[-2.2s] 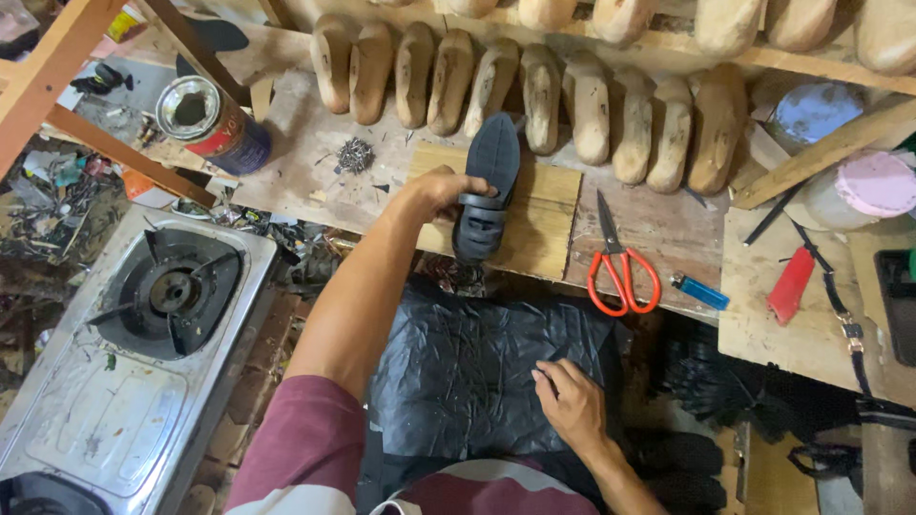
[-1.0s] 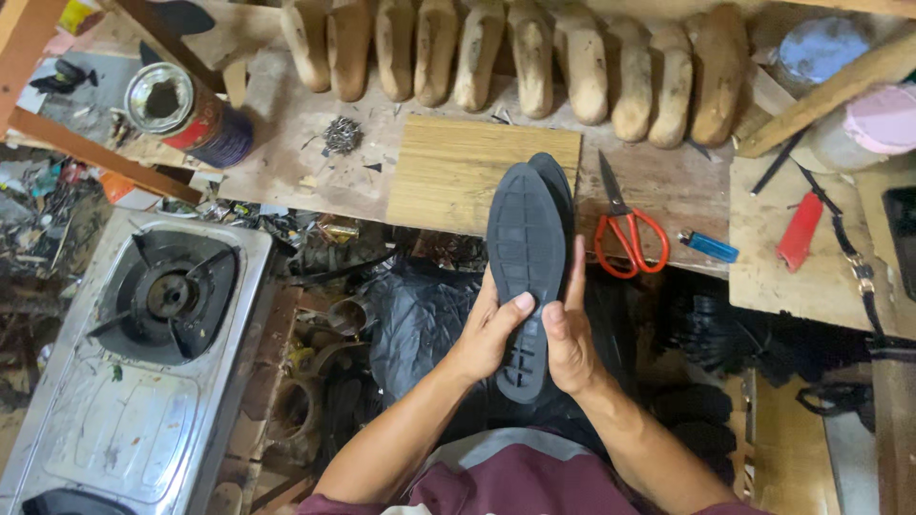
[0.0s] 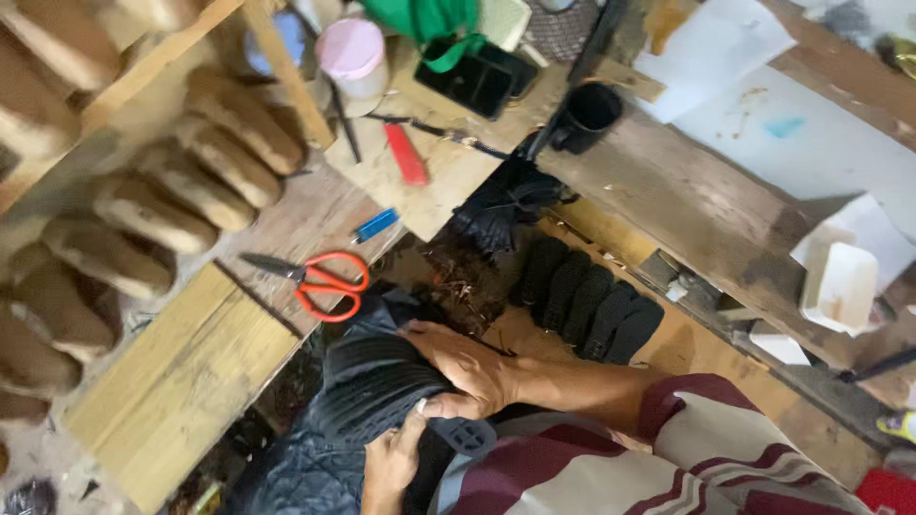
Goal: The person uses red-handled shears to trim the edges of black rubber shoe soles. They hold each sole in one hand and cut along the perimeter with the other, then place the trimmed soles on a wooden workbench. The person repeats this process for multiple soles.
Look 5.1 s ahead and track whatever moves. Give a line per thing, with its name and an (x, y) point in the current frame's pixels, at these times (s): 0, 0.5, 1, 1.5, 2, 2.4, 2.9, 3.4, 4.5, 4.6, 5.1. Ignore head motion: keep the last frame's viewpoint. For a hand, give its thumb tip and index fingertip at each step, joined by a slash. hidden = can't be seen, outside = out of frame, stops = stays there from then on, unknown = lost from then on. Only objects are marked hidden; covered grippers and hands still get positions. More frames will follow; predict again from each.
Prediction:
stack of black rubber soles: (394, 393) (499, 330) (694, 188) (695, 195) (704, 201) (704, 201) (704, 201) hidden hidden hidden hidden
left hand: (419, 404)/(418, 389) (461, 345)/(453, 306) (458, 338)/(458, 313) (444, 346)/(448, 323) (434, 353)/(439, 327) (443, 350)/(447, 326) (388, 388)/(382, 361) outside outside outside outside
right hand: (430, 411)/(401, 336) (516, 308)/(508, 291) (741, 150)/(715, 154) (733, 158)/(723, 162) (769, 204)/(795, 197) (799, 243)/(811, 222) (547, 251)/(540, 241) (420, 373)/(410, 372) (431, 388)/(416, 384) (448, 368)/(434, 364) (440, 378)/(427, 379)

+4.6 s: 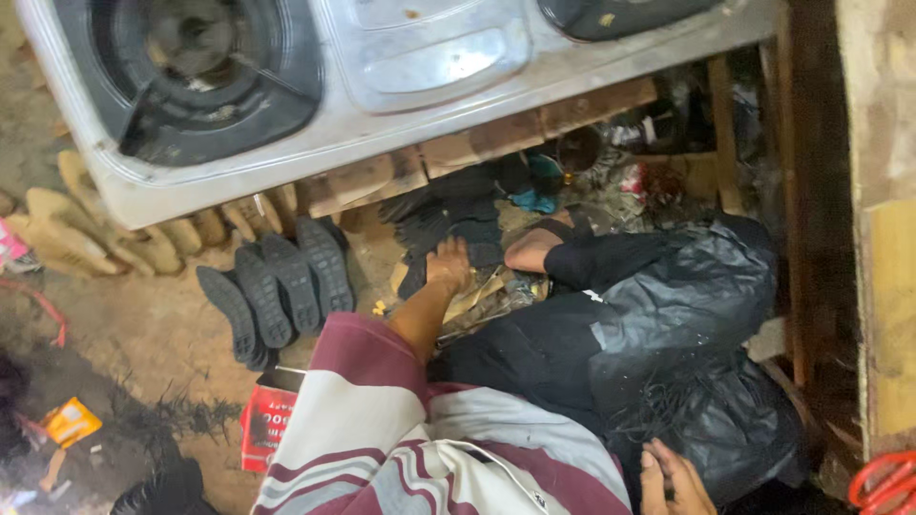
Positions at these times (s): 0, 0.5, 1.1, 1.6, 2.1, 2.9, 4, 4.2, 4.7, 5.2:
bundle of black rubber soles: (455, 257) (459, 261) (441, 285) (562, 232) (662, 272) (707, 282) (862, 209) (854, 223) (831, 221) (802, 244)
red-handled shears: (884, 484) (884, 484) (884, 484) (884, 484) (884, 484) (884, 484) (884, 484) (885, 445) (906, 487) (804, 415)
left hand: (473, 258)/(466, 217) (456, 251)/(451, 243) (455, 277)/(438, 251) (544, 221)/(547, 205) (655, 255)/(655, 237) (713, 264)/(705, 252) outside/(893, 202) (904, 187)/(895, 215) (876, 213)/(850, 225) (841, 247)/(833, 243)
right hand: (643, 440)/(651, 426) (643, 433)/(648, 418) (632, 432)/(639, 416) (629, 410)/(637, 397) (622, 401)/(632, 387) (628, 393)/(636, 376) (801, 447)/(826, 451) (787, 427)/(828, 427) (788, 443)/(785, 421) (750, 412)/(666, 355)

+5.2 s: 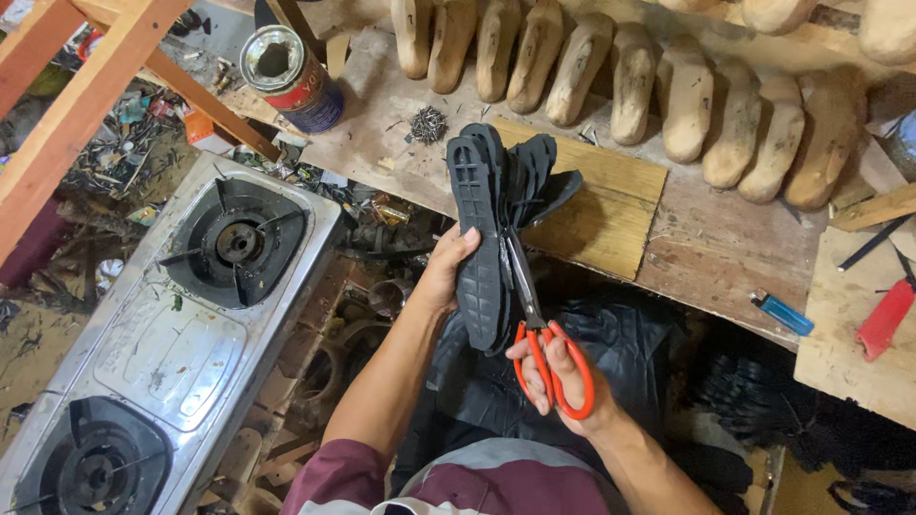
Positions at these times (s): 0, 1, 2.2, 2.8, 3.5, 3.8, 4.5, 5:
bundle of black rubber soles: (490, 233) (388, 113) (371, 125) stops
red-handled shears: (537, 329) (590, 389) (596, 381) (549, 371) (568, 374) (569, 392) (560, 395) (563, 396)
single black rubber sole: hidden hidden (372, 190) (537, 331) (465, 280) (462, 270) (481, 294) (480, 296)
left hand: (476, 229)/(498, 219) (392, 89)/(393, 75) (344, 170)/(343, 182) (536, 303)/(540, 318) (476, 304)/(474, 267) (478, 305)/(463, 259) (489, 334)/(485, 285) (486, 323)/(483, 289)
right hand: (567, 343)/(515, 357) (592, 395)/(566, 403) (561, 395)/(580, 377) (537, 374)/(556, 361) (552, 408)/(561, 389) (556, 430)/(577, 418) (547, 426)/(567, 422) (553, 429)/(566, 418)

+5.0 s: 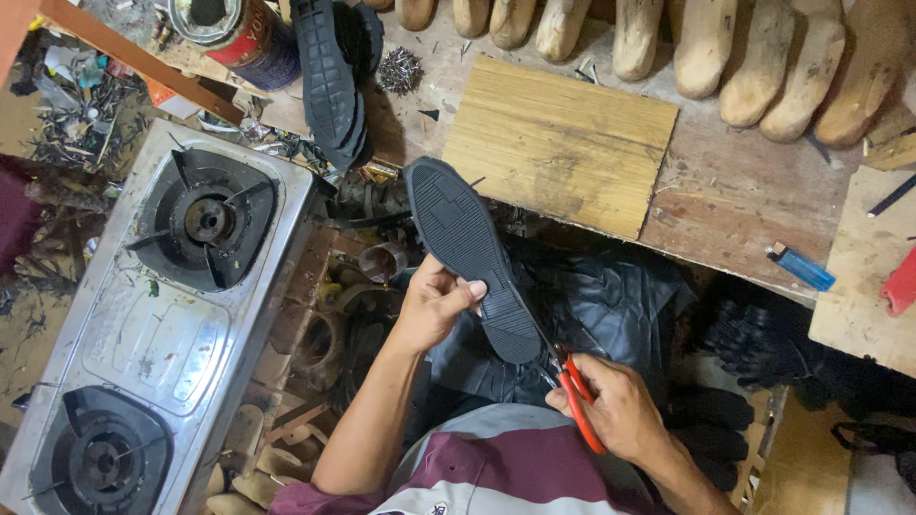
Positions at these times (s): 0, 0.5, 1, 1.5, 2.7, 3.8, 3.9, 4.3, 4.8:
red-handled shears: (561, 365) (561, 373) (579, 368) (566, 366) (548, 329) (555, 348) (556, 349) (552, 334) (575, 355)
single black rubber sole: (472, 260) (485, 269) (515, 279) (504, 270) (491, 294) (490, 307) (490, 304) (502, 314) (478, 307)
left hand: (480, 289)/(475, 252) (490, 293)/(489, 253) (519, 302)/(519, 267) (513, 289)/(512, 257) (486, 300)/(483, 270) (478, 309)/(482, 271) (478, 308)/(482, 270) (492, 321)/(500, 282) (465, 309)/(477, 272)
right hand: (553, 392)/(566, 380) (549, 393)/(549, 373) (564, 383)/(569, 390) (581, 385)/(559, 392) (522, 369)/(558, 327) (540, 384)/(562, 353) (538, 390)/(564, 346) (530, 373)/(561, 337) (563, 396)/(585, 368)

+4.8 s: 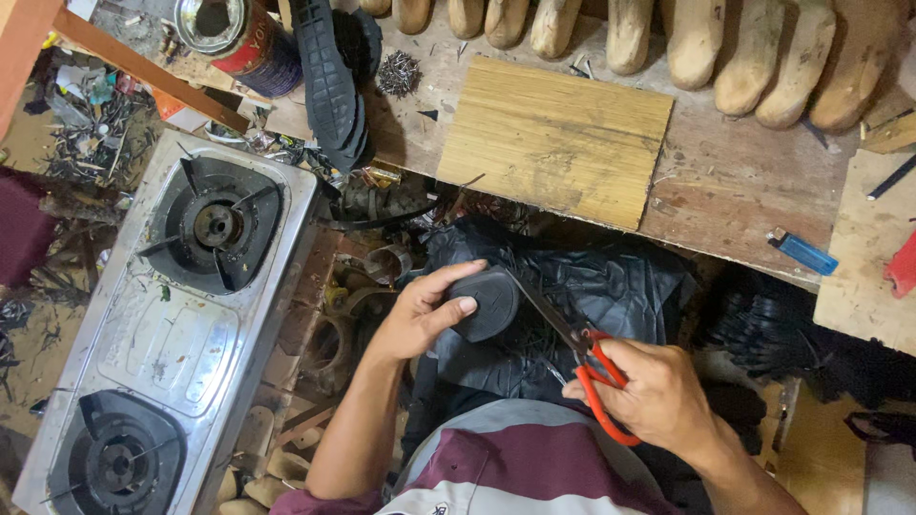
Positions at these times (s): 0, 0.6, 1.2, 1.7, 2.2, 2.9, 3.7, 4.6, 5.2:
red-handled shears: (580, 348) (575, 340) (583, 354) (608, 346) (629, 280) (571, 351) stops
single black rubber sole: (482, 303) (482, 310) (479, 316) (486, 331) (551, 303) (458, 261) (456, 265) (466, 278) (469, 279)
left hand: (469, 306)/(480, 269) (470, 311)/(488, 281) (467, 319)/(491, 282) (473, 337)/(513, 279) (511, 355)/(549, 351) (463, 276)/(452, 239) (459, 283)/(443, 246) (473, 304)/(467, 263) (473, 294)/(471, 261)
right hand: (569, 389)/(590, 360) (563, 388)/(584, 330) (574, 408)/(599, 363) (588, 397)/(607, 359) (581, 325)/(588, 304) (554, 394)/(581, 350) (555, 392)/(578, 365) stops

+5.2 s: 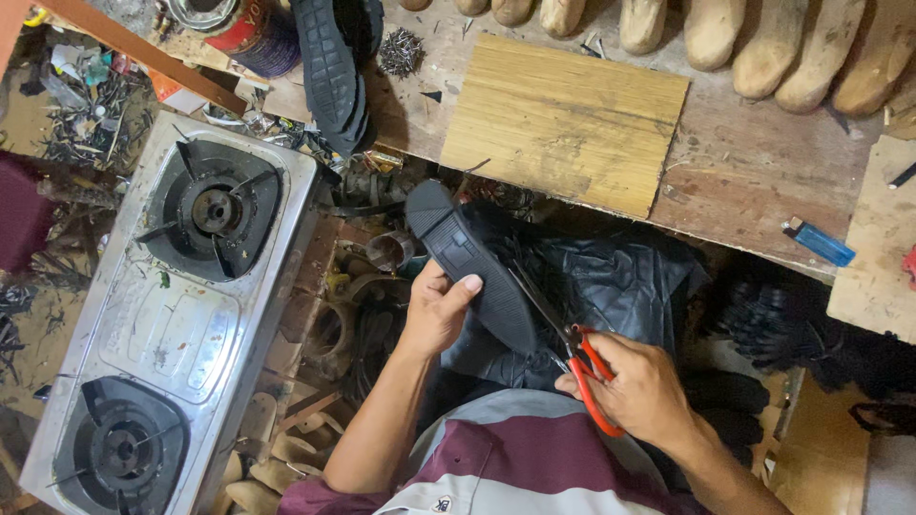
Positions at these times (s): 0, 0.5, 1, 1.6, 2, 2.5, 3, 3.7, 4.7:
red-handled shears: (571, 345) (562, 350) (564, 352) (555, 359) (553, 356) (547, 347) (547, 338) (548, 348) (565, 318)
single black rubber sole: (472, 267) (481, 285) (478, 284) (494, 295) (492, 294) (481, 304) (483, 306) (490, 313) (490, 278)
left hand: (477, 282)/(475, 249) (493, 305)/(489, 268) (471, 281)/(464, 242) (490, 295)/(489, 266) (488, 292)/(488, 264) (485, 289)/(487, 263) (486, 292)/(486, 263) (493, 298)/(494, 274) (470, 269)/(483, 248)
right hand: (558, 383)/(580, 353) (552, 381)/(570, 360) (556, 377)/(569, 362) (543, 381)/(565, 374) (548, 375)/(552, 360) (536, 372)/(552, 354) (540, 363)/(557, 354) (534, 376)/(551, 353) (542, 353)/(567, 315)

